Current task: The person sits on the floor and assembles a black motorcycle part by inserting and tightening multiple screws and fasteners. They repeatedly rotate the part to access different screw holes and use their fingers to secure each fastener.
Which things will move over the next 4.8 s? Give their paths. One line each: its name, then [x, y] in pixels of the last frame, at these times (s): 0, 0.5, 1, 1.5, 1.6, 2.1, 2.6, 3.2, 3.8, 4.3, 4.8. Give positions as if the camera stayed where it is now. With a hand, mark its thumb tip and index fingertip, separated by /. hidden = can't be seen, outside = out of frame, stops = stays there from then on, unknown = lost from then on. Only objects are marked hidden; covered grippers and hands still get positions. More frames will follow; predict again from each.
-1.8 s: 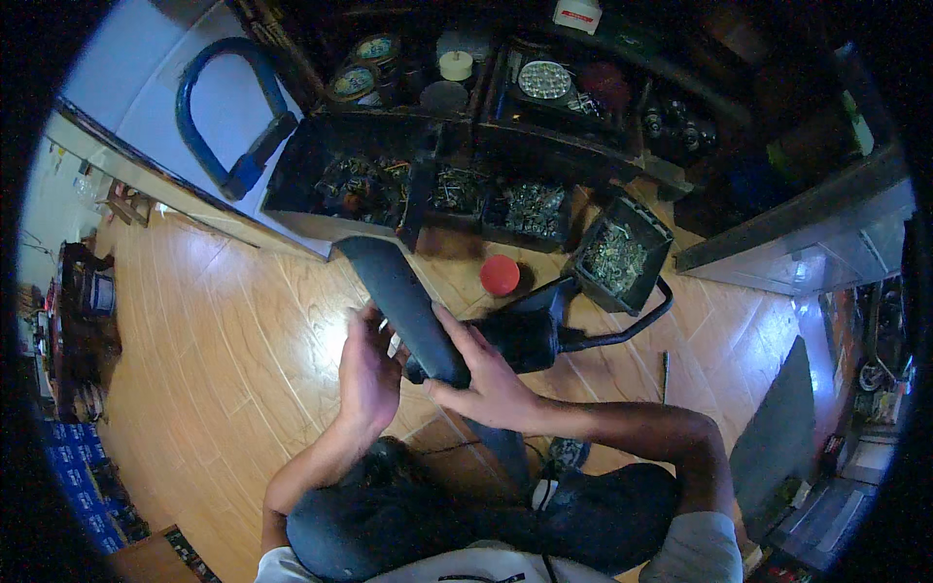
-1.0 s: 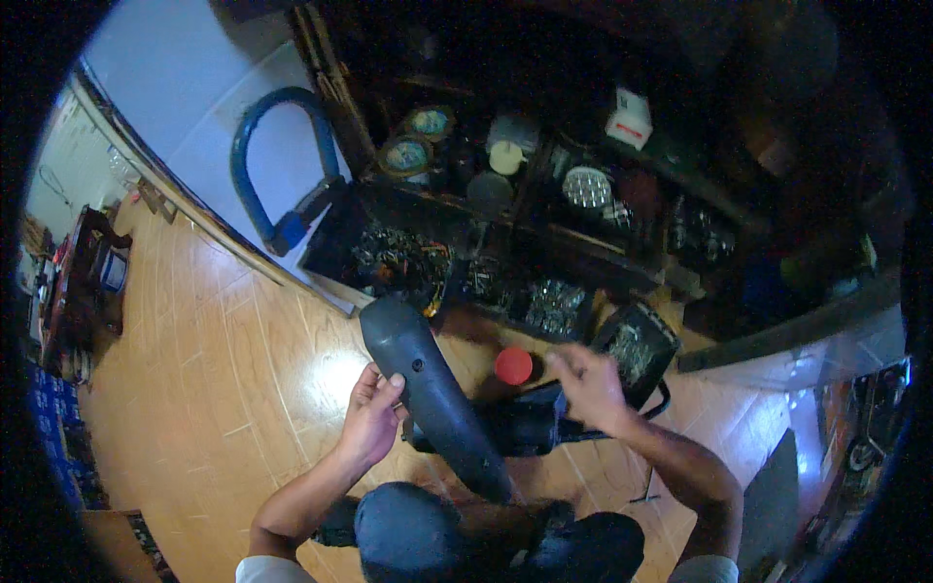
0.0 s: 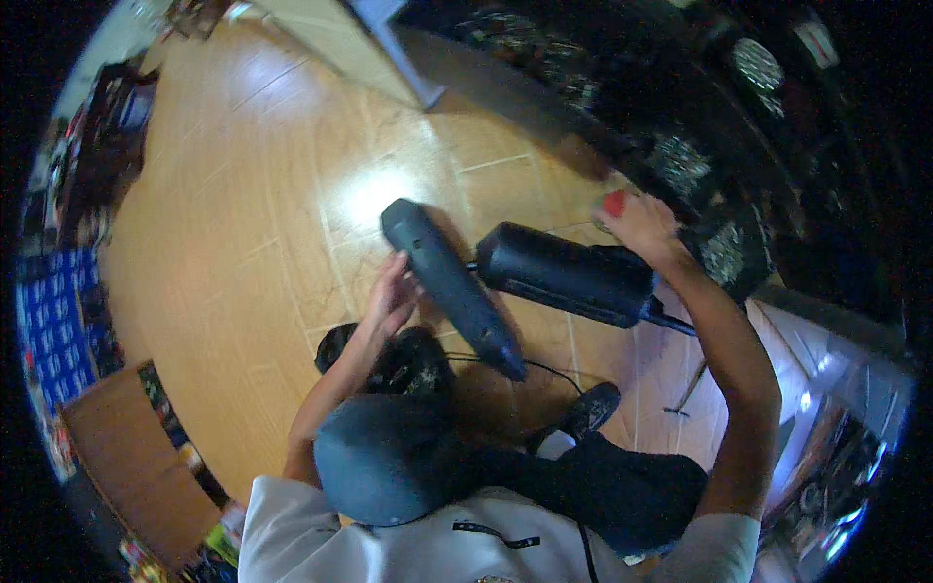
black muffler heat shield: [452, 289] [459, 296] [459, 296] [459, 296] [459, 296] [459, 296] [459, 296] [456, 290] [494, 301] [521, 306] [522, 304]
small clear jar of washers: [602, 216] [582, 208] [551, 197] [538, 195] [534, 198] [539, 195] stops
red jar lid: [615, 204] [601, 200] [579, 196] [555, 188] [546, 188] [537, 182] [597, 204] hidden hidden [584, 223] [584, 223]
small metal washer: hidden hidden hidden hidden hidden hidden hidden hidden [570, 185] [528, 249] [520, 250]
left hand: [399, 253]/[408, 251] [451, 257]/[421, 223] [559, 224]/[564, 177] [551, 226]/[556, 179] [551, 223]/[554, 177] [545, 218]/[550, 174] [459, 216]/[441, 192] [427, 246]/[431, 242] [459, 247]/[476, 233] [489, 246]/[507, 234] [491, 250]/[509, 239]
right hand: [597, 216]/[626, 192] [584, 214]/[609, 176] [558, 214]/[582, 169] [547, 207]/[564, 180] [547, 219]/[544, 188] [540, 215]/[530, 178] [591, 208]/[592, 187] [558, 194]/[563, 187] [568, 185]/[573, 178] [538, 252]/[542, 245] [533, 254]/[547, 229]

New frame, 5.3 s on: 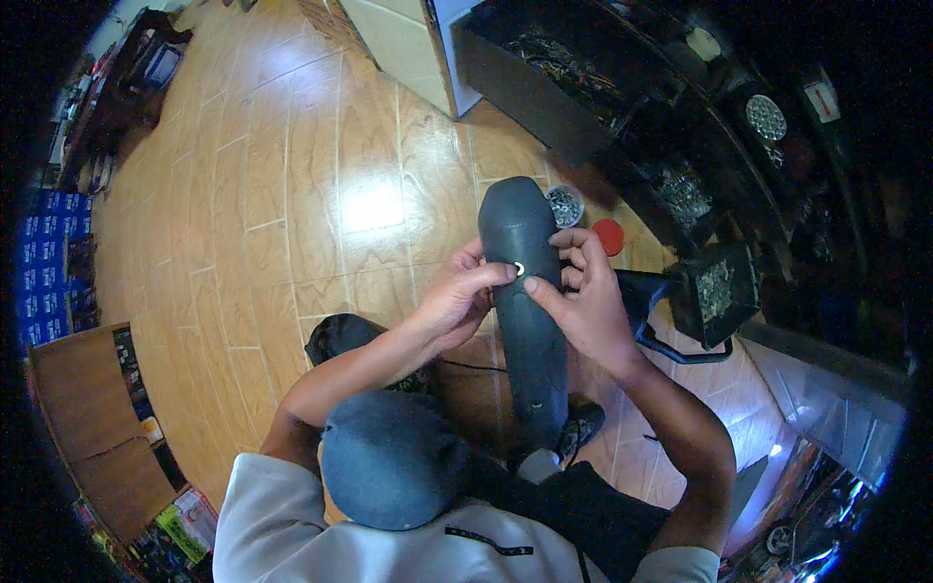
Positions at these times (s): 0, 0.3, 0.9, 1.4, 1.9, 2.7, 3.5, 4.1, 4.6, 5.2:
black muffler heat shield: [529, 310] [523, 312] [525, 305] [533, 303] [606, 292] [561, 325] [569, 256] [540, 247] [534, 253] [501, 256]
small metal washer: [519, 270] [512, 271] [527, 250] hidden hidden hidden hidden [536, 203] [537, 213] [507, 224]
left hand: [510, 269]/[517, 241] [510, 273]/[510, 239] [498, 247]/[516, 241] [510, 238]/[526, 234] [498, 219]/[507, 215] [500, 262]/[517, 226] [482, 198]/[520, 188] [499, 223]/[516, 187] [499, 232]/[510, 195] [489, 226]/[493, 205]
right hand: [531, 283]/[554, 240] [523, 288]/[546, 244] [536, 283]/[542, 250] [508, 318]/[540, 241] [604, 263]/[580, 208] [565, 311]/[528, 261] [543, 278]/[565, 182] [526, 293]/[561, 199] [536, 289]/[555, 217] [512, 270]/[536, 214]

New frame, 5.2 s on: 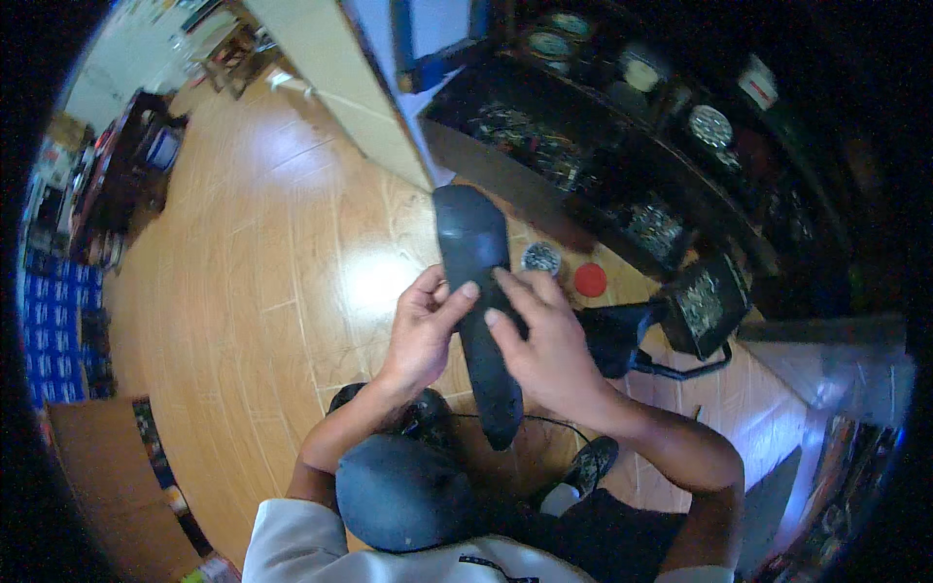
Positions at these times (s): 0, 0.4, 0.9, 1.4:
black muffler heat shield: [481, 310] [483, 338] [510, 331] [540, 329]
small metal washer: [486, 284] [478, 291] [501, 308] [529, 305]
left hand: [469, 288]/[471, 270] [465, 296]/[468, 281] [503, 308]/[503, 280] [536, 306]/[526, 274]
right hand: [491, 321]/[506, 272] [515, 352]/[523, 310] [702, 301]/[699, 294] [678, 310]/[684, 306]

